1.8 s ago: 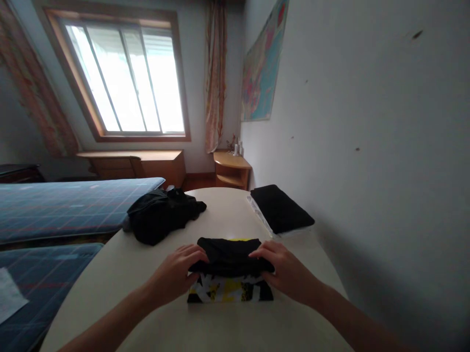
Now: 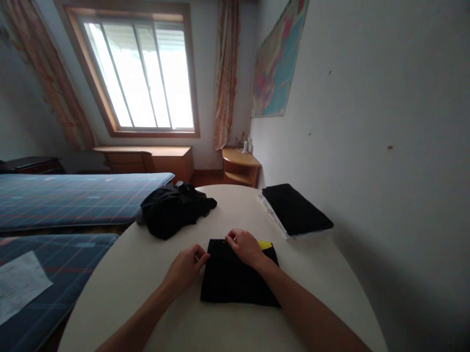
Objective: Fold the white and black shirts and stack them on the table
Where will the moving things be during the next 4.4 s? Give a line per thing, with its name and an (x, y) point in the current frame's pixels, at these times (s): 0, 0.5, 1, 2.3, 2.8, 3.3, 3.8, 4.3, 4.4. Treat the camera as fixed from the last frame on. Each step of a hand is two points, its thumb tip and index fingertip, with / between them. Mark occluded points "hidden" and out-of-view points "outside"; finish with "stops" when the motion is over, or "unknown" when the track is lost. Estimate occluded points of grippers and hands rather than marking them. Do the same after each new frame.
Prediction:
black shirt with yellow print: (239, 273) (240, 273) (241, 274) (248, 278) (250, 280) (256, 280) (260, 281) (268, 222) (271, 216)
left hand: (207, 253)/(205, 260) (212, 258)/(207, 256) (212, 274)/(204, 262) (226, 286)/(238, 258) unknown
right hand: (227, 236)/(227, 240) (226, 237)/(225, 238) (218, 255)/(216, 240) (246, 265)/(252, 242) (244, 245)/(244, 244) (252, 245)/(255, 248) (254, 248)/(254, 247) (265, 204)/(263, 200) (266, 198)/(265, 194)

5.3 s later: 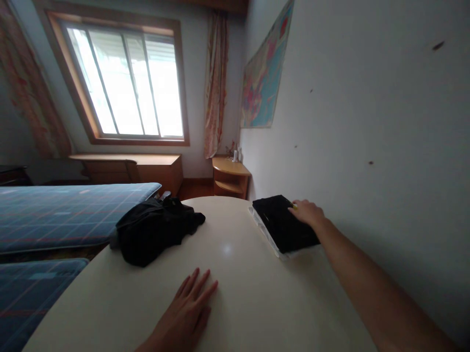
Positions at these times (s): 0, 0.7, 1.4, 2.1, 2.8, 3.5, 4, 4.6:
black Nike shirt: (154, 231) (154, 231) (159, 227) (182, 253) (214, 281) (227, 319) (236, 342) (221, 314)
left hand: (205, 305)/(219, 283) (203, 306)/(218, 284) (157, 232)/(155, 218) (218, 255)/(226, 252) (199, 284)/(200, 276) (196, 280)/(203, 268) (205, 302)/(206, 300) (188, 263)/(180, 249)
right hand: (288, 207)/(291, 203) (263, 226)/(268, 213) unknown

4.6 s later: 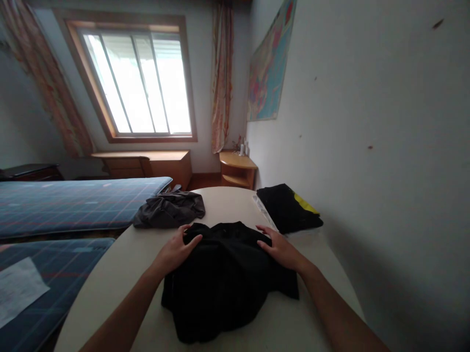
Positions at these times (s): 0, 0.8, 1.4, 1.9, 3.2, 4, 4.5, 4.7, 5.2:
black Nike shirt: (226, 276) (219, 276) (217, 276) (216, 264) (210, 257) (214, 251) (219, 244) (219, 249) (215, 243)
left hand: (198, 237)/(191, 227) (198, 242)/(198, 228) (184, 229)/(188, 224) (203, 269)/(212, 256) (176, 231)/(173, 222) (177, 231)/(172, 213) (168, 220)/(163, 212) (173, 232)/(164, 218) (162, 220)/(161, 221)
right hand: (259, 241)/(255, 226) (260, 236)/(258, 220) (263, 236)/(260, 234) (266, 248)/(255, 230) (261, 241)/(258, 237) (265, 227)/(267, 212) (294, 214)/(293, 210) (272, 227)/(274, 206) (285, 216)/(288, 206)

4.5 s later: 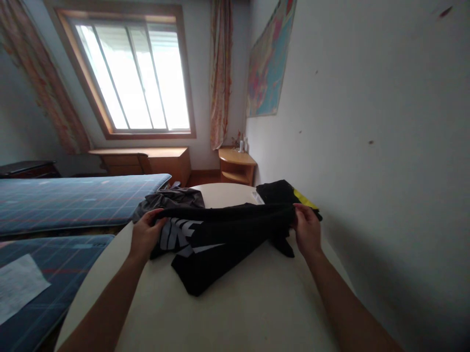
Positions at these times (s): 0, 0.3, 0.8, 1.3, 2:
left hand: (167, 216)/(162, 208) (172, 228)/(164, 214) (161, 216)/(160, 217) (176, 234)/(167, 211) unknown
right hand: (294, 209)/(292, 205) (272, 222)/(274, 202) (284, 211)/(288, 201) (268, 232)/(279, 201) (287, 211)/(287, 203)

